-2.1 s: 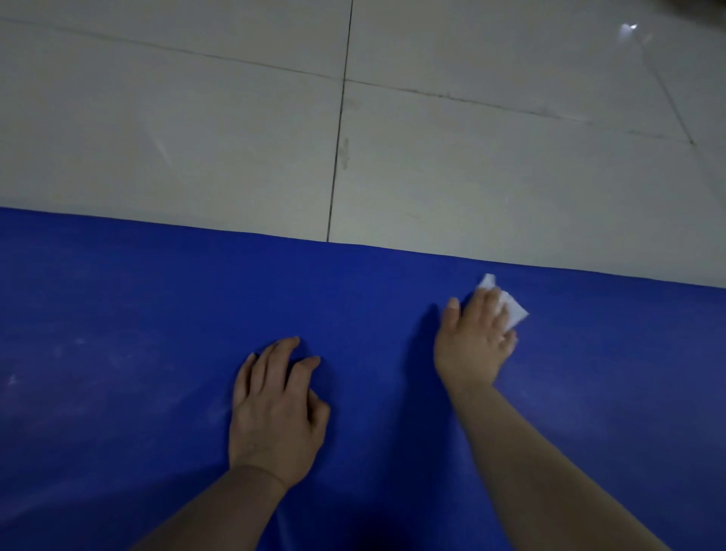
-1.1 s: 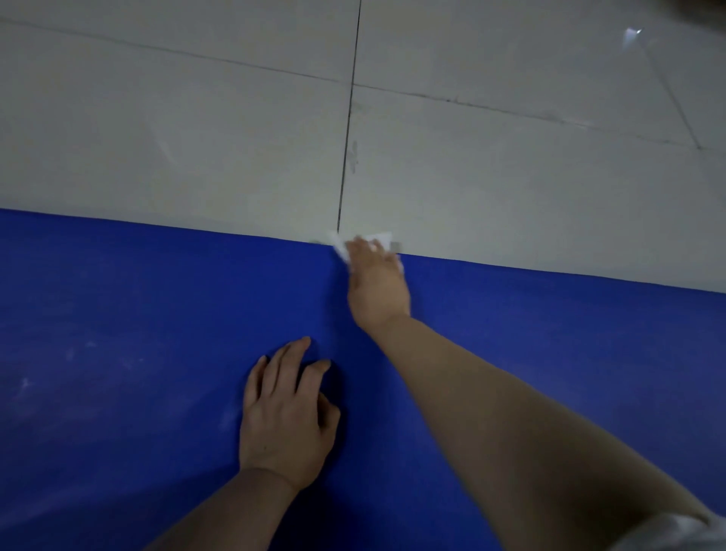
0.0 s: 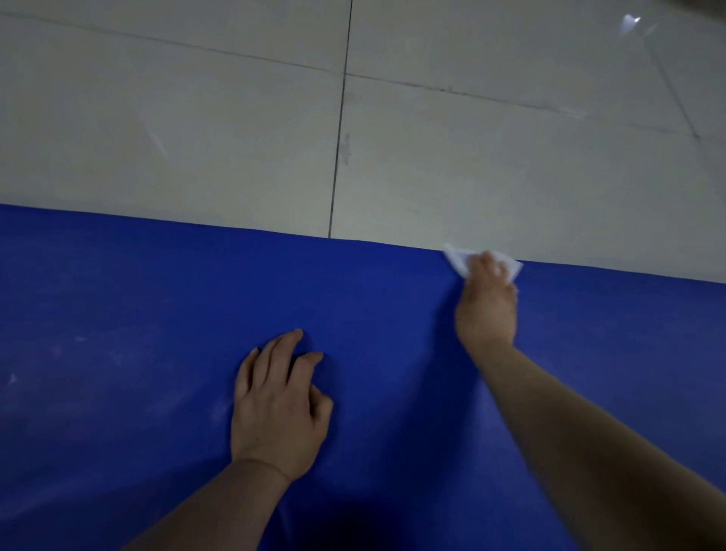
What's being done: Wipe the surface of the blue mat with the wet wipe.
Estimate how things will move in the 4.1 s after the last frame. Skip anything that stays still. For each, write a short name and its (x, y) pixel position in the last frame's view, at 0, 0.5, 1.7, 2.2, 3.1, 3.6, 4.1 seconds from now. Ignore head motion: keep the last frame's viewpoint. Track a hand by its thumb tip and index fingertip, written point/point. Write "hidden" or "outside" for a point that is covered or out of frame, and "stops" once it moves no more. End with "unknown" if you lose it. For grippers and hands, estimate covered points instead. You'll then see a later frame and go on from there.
white wet wipe: (483, 267) (480, 288) (497, 319) (443, 360) (472, 395) (461, 443) (527, 445)
left hand: (310, 389)/(312, 365) (309, 389)/(311, 365) (306, 395)/(313, 361) (307, 389)/(312, 361) (321, 452)/(320, 412) (316, 444)/(321, 409) (315, 445)/(318, 408)
right hand: (480, 292)/(473, 264) (470, 311)/(471, 280) (474, 337)/(480, 308) (426, 387)/(425, 345) (451, 416)/(454, 366) (450, 471)/(453, 415) (500, 461)/(517, 420)

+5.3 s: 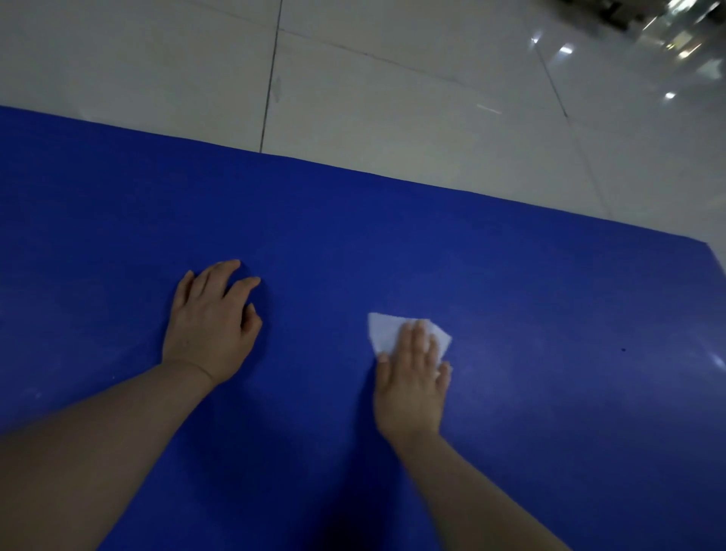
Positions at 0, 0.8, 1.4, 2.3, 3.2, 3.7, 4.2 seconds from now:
white wet wipe: (408, 340) (442, 361) (346, 412) (362, 456) (352, 526) (422, 547) outside
left hand: (241, 310)/(247, 283) (268, 403)/(277, 381) (259, 458)/(273, 423) (266, 491)/(275, 445) (262, 494)/(270, 453) (293, 516)/(301, 463) (292, 515)/(295, 464)
right hand: (385, 353)/(405, 325) (419, 371)/(445, 346) (329, 445)/(338, 408) (343, 491)/(350, 449) outside/(349, 509) outside/(423, 508) outside/(502, 529)

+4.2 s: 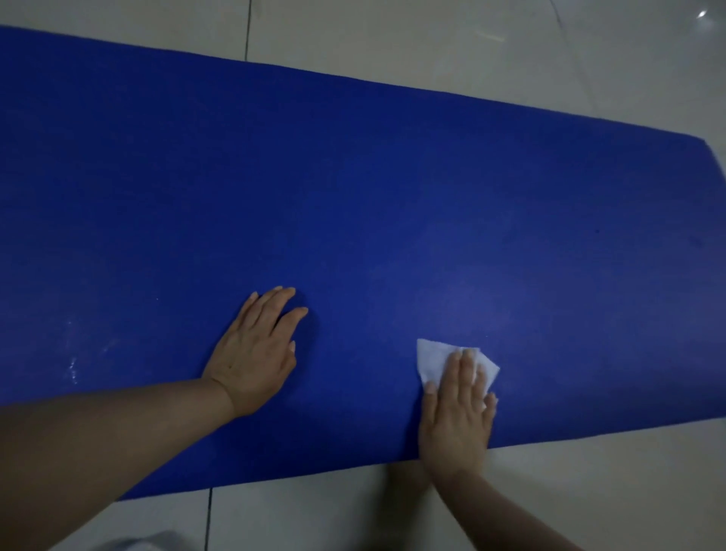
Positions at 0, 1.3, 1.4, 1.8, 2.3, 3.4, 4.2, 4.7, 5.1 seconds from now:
white wet wipe: (456, 368) (430, 359) (431, 358) (431, 364) (430, 366) (461, 356) (432, 313) (463, 285) (483, 280)
left hand: (287, 338)/(290, 311) (332, 329)/(335, 308) (332, 329)/(335, 305) (331, 331)/(332, 304) (318, 344)/(318, 304) (346, 336)/(322, 308) stops
right hand: (436, 385)/(463, 351) (389, 370)/(440, 348) (394, 375)/(433, 346) (409, 383)/(425, 346) (403, 377)/(413, 351) (438, 363)/(449, 337) (412, 326)/(417, 298) (443, 289)/(458, 261) (465, 280)/(485, 259)

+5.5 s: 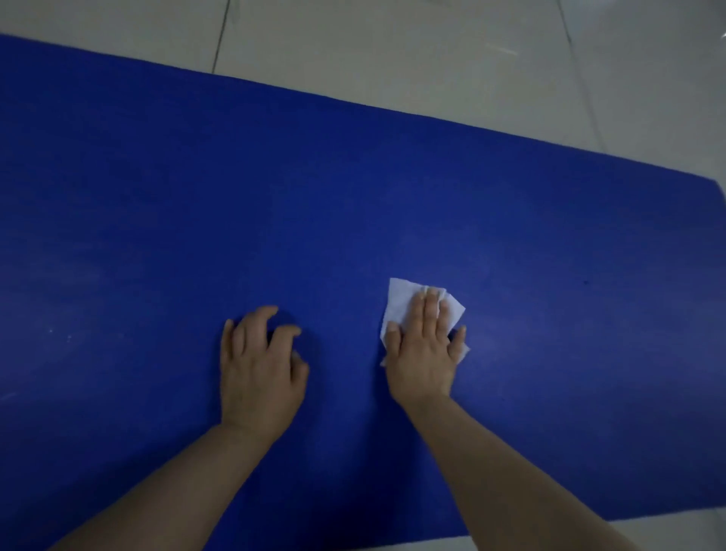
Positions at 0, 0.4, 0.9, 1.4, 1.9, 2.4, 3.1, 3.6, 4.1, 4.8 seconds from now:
white wet wipe: (423, 318) (439, 291) (378, 284) (357, 261) (393, 247) (419, 222) (375, 204) (390, 199) (385, 172) (387, 165)
left hand: (283, 358)/(285, 335) (308, 327)/(309, 299) (305, 342)/(308, 303) (306, 343)/(310, 301) (307, 334)/(311, 303) (316, 249)/(320, 222) (318, 247)/(321, 223) (317, 246)/(322, 223) (320, 237)/(323, 224) (315, 208)/(321, 190)
right hand: (398, 324)/(423, 289) (417, 287)/(443, 266) (349, 301)/(362, 262) (333, 275)/(341, 236) (371, 249)/(387, 221) (393, 223)/(415, 200) (351, 208)/(364, 182) (367, 197)/(376, 174) (355, 173)/(363, 146) (357, 166)/(362, 141)

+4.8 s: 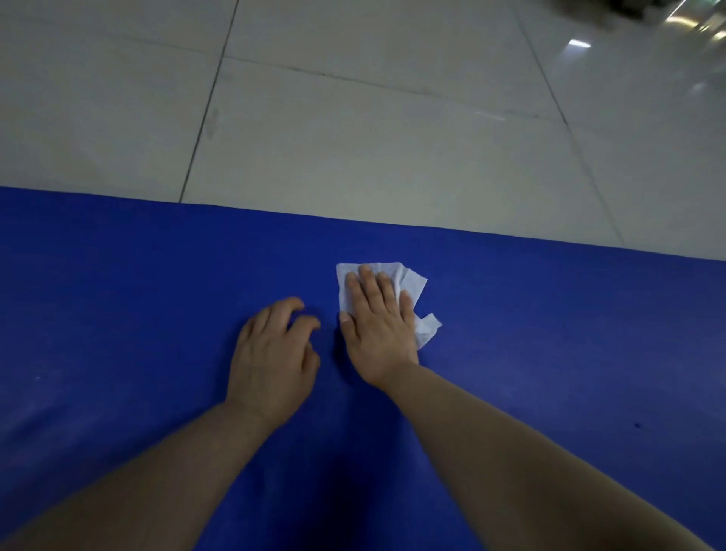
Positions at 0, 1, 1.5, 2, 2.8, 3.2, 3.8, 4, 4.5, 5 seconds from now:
white wet wipe: (383, 302) (346, 266) (312, 235) (422, 252) (417, 261) (429, 267) (473, 302) (432, 315) (438, 321) (432, 383)
left hand: (297, 355)/(305, 333) (302, 327)/(308, 307) (300, 327)/(307, 300) (301, 323)/(306, 300) (301, 319)/(305, 295) (301, 318)/(305, 295) (302, 317)/(306, 294) (300, 316)/(303, 293) (343, 384)/(350, 364) (334, 382)/(347, 357)
right hand: (347, 312)/(353, 269) (329, 254)/(319, 238) (281, 227)/(280, 208) (392, 239)/(404, 215) (390, 258)/(392, 228) (400, 265)/(404, 235) (437, 292)/(452, 265) (402, 322)/(402, 286) (406, 323)/(409, 285) (399, 397)/(405, 345)

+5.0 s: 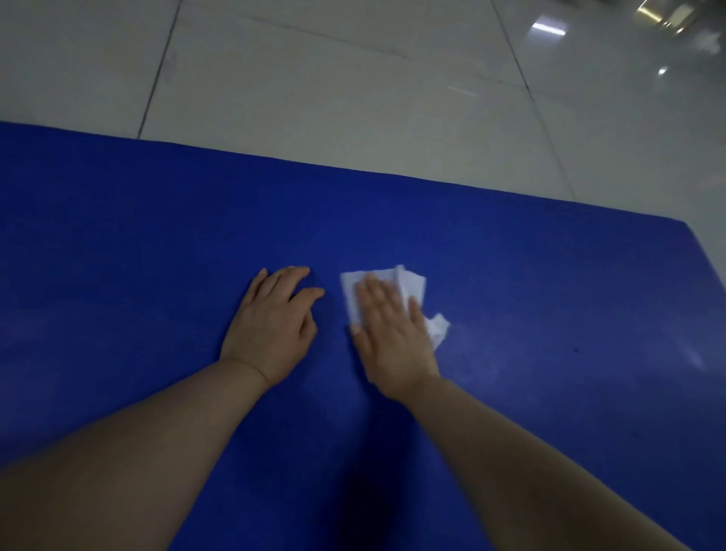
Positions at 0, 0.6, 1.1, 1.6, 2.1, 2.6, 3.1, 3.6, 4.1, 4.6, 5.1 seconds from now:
white wet wipe: (390, 310) (497, 354) (489, 375) (400, 392) (414, 435) (468, 452) (496, 468) (521, 482) (489, 487) outside outside
left hand: (298, 314)/(311, 291) (316, 356)/(327, 336) (314, 357)/(325, 337) (309, 431)/(322, 404) (313, 426)/(324, 404) (313, 420)/(325, 401) (299, 483)/(325, 451) (313, 486)/(325, 457) (306, 484)/(321, 455) outside/(316, 508) outside/(317, 507)
right hand: (358, 321)/(366, 279) (464, 334)/(487, 312) (449, 361)/(468, 335) (357, 409)/(364, 361) (387, 459)/(383, 413) (433, 461)/(440, 416) (452, 468)/(469, 416) (478, 475)/(498, 431) (439, 481)/(466, 433) outside/(401, 512) outside

